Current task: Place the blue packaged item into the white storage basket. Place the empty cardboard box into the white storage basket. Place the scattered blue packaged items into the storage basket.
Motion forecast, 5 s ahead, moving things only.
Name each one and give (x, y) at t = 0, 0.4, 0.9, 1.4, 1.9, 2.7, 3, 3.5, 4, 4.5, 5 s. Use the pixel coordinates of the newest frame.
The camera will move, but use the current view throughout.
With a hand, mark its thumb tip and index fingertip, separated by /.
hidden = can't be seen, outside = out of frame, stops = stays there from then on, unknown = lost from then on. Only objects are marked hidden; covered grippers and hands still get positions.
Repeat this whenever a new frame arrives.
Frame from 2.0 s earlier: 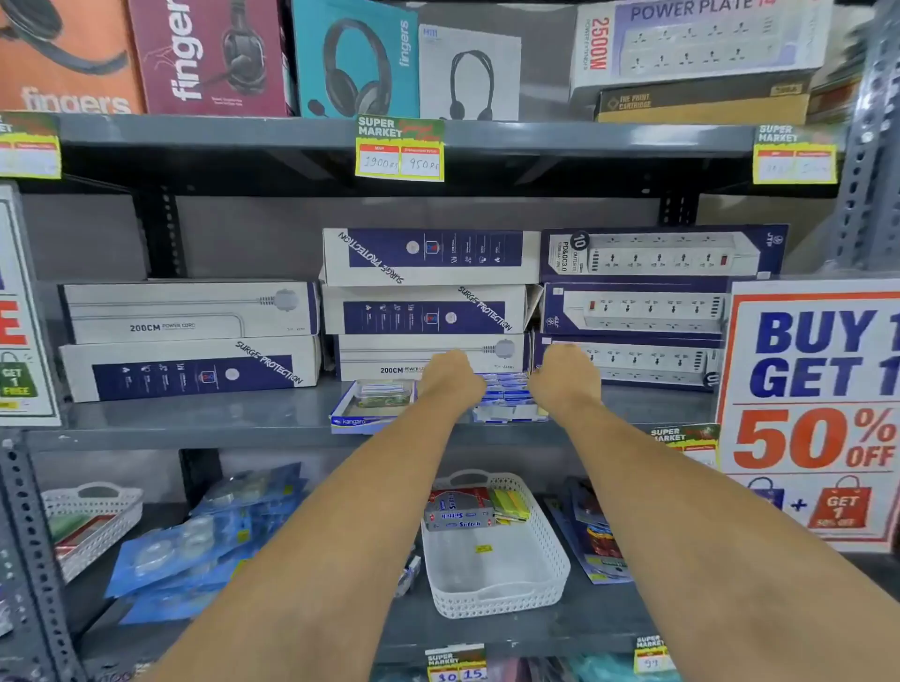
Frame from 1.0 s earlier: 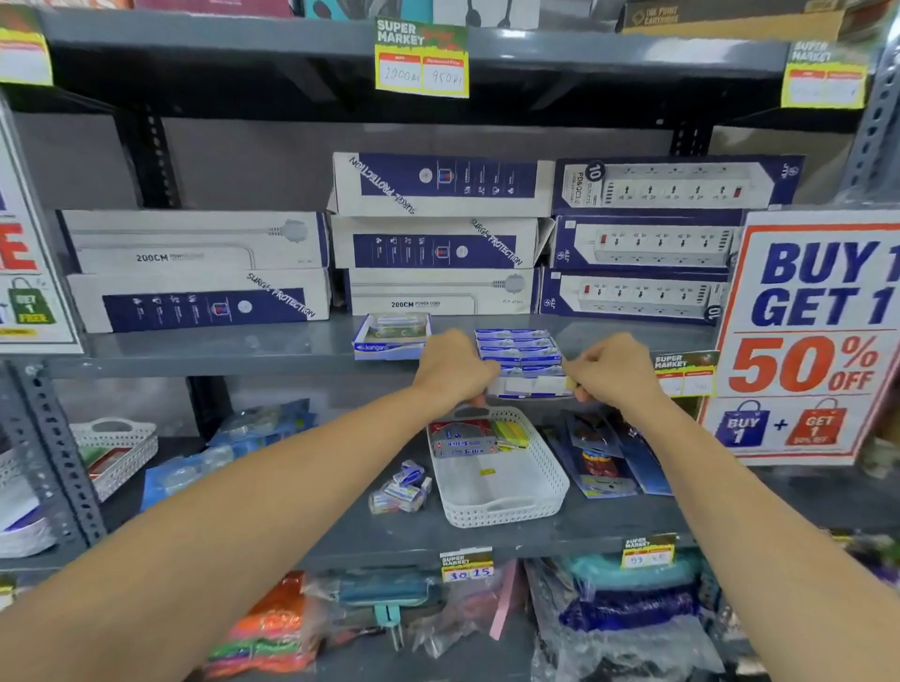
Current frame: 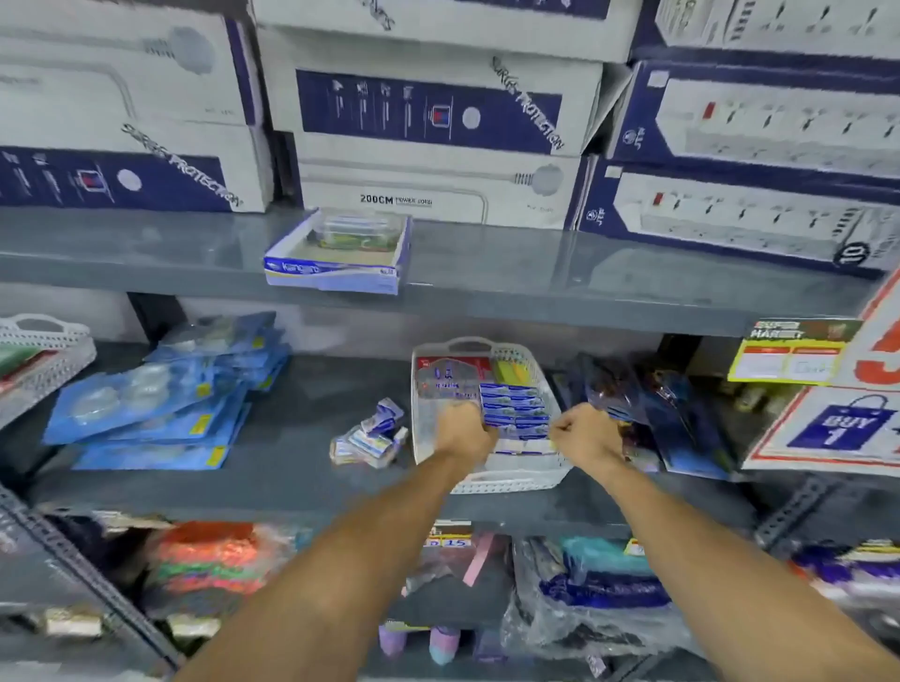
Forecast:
pack of blue staple boxes: (515, 418) (521, 436) stops
open Kangaro cardboard box: (342, 250) (342, 250) (342, 250) (340, 253) (382, 331) (459, 420) (458, 431) (455, 438) (446, 431) stops
small blue staple box: (375, 423) (375, 423) (375, 423) (375, 423) (375, 423) (375, 423) (375, 423) (375, 423) (375, 423) (379, 424) (423, 382)
left hand: (489, 431)/(489, 443) (506, 451)/(498, 461) (448, 397)/(454, 398) (300, 241)/(277, 254) (307, 334)/(312, 353) (432, 436)/(426, 432) (419, 454)/(413, 439) (423, 437)/(420, 435) (384, 434)/(366, 409) (358, 429)/(362, 416) (380, 405)/(380, 396)
right hand: (563, 437)/(566, 452) (566, 447)/(563, 444) (534, 348)/(527, 345) (373, 243)/(405, 257) (469, 328)/(436, 313) (496, 429)/(489, 405) (492, 451)/(486, 431) (475, 463)/(494, 419) (415, 377)/(414, 372) (410, 433)/(407, 418) (427, 385)/(437, 385)

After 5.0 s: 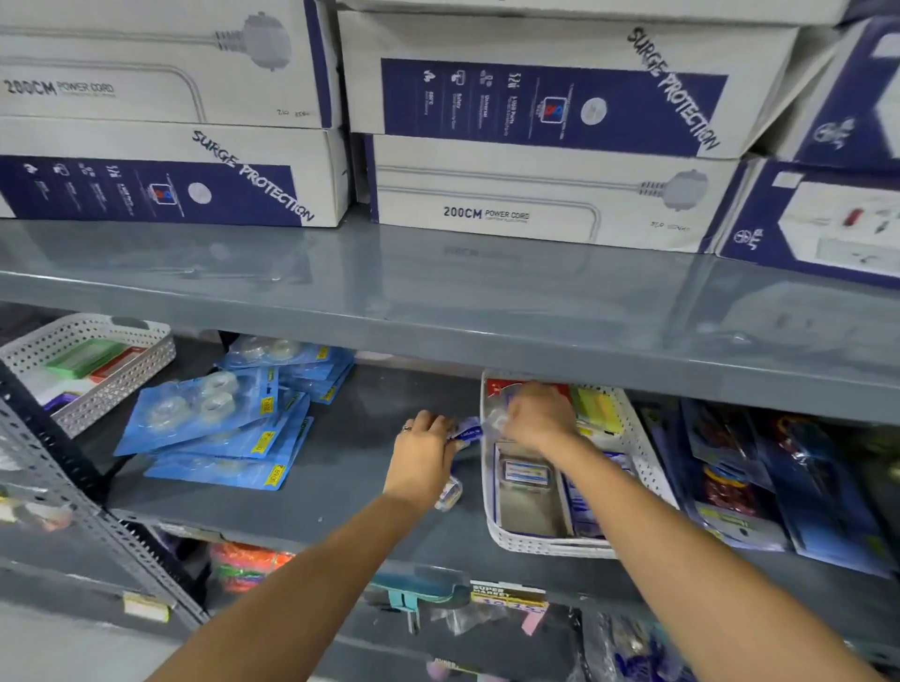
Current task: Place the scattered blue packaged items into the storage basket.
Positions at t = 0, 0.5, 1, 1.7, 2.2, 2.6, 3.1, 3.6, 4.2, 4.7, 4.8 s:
small blue staple box: (498, 413) (639, 501) (633, 516) (623, 515) hidden hidden hidden hidden hidden hidden hidden
small blue staple box: (470, 429) (470, 429) (470, 429) (470, 429) (470, 429) (470, 429) (446, 432) (561, 432) (631, 519) stops
small blue and white staple box: (461, 467) (461, 467) (461, 467) (461, 467) (439, 457) (422, 450) (400, 441) (504, 448) (592, 515) hidden hidden
left hand: (450, 440)/(450, 427) (579, 507)/(571, 500) (581, 511)/(577, 495) (582, 511)/(581, 508) (475, 451)/(463, 443) (452, 458)/(446, 455) (421, 451)/(404, 442) (512, 464)/(511, 441) (590, 533)/(596, 520) (580, 513)/(590, 514) (585, 514)/(593, 513)
right hand: (504, 421)/(515, 420) (643, 505)/(650, 508) (639, 513)/(643, 502) (663, 508)/(651, 505) (583, 444)/(576, 437) (474, 415)/(473, 400) (455, 438)/(457, 433) (555, 447)/(580, 447) (663, 526)/(644, 521) (651, 530)/(635, 524) (653, 530)/(634, 524)

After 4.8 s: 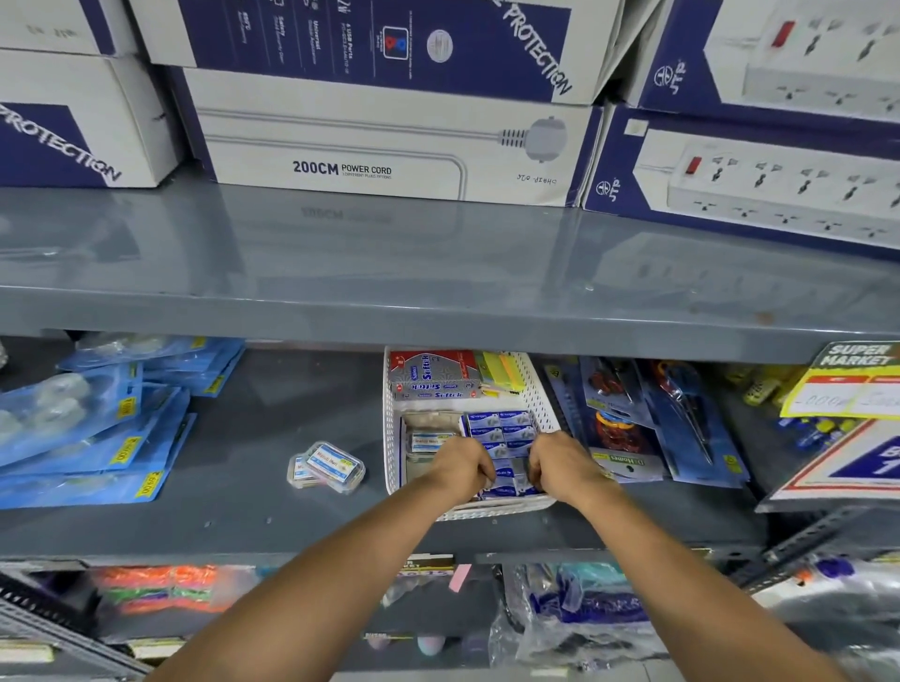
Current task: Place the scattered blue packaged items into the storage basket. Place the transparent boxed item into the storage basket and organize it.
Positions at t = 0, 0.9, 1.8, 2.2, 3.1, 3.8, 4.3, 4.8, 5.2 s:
clear plastic case with blue label: (335, 465) (335, 465) (335, 465) (328, 464) (511, 437) (513, 446) (513, 447) (513, 445) (456, 468)
clear plastic case with blue label: (302, 471) (302, 471) (307, 474) (308, 475) (429, 475) (435, 466) (440, 452) (440, 446) (426, 446)
left hand: (485, 475)/(493, 474) (487, 487)/(488, 481) (298, 443)/(308, 421) (305, 496)/(312, 462) (422, 489)/(423, 455) (430, 485)/(428, 415) (439, 467)/(424, 422) (446, 452)/(424, 447) (390, 422)/(381, 402)
right hand: (547, 480)/(531, 478) (550, 475)/(540, 468) (411, 433)/(411, 428) (333, 499)/(346, 456) (511, 467)/(516, 426) (514, 474)/(511, 433) (514, 472)/(511, 432) (514, 473)/(511, 431) (471, 487)/(455, 457)

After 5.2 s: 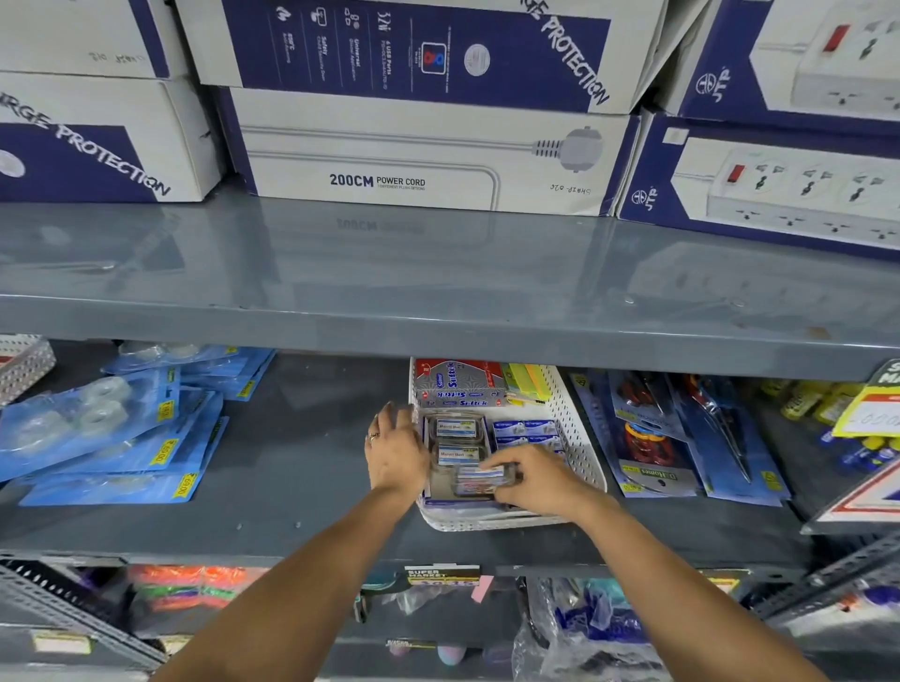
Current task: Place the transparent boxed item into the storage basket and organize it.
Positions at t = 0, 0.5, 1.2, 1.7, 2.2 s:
clear plastic case with blue label: (482, 478) (456, 479) (455, 484) (474, 483) (474, 483)
left hand: (416, 430)/(407, 409) (410, 440)/(400, 419) (409, 438)/(402, 421) (466, 485)/(466, 444) (466, 503)/(470, 452)
right hand: (498, 497)/(482, 467) (472, 499)/(457, 471) (466, 489)/(458, 474) (521, 481)/(517, 440) (556, 500)/(517, 447)

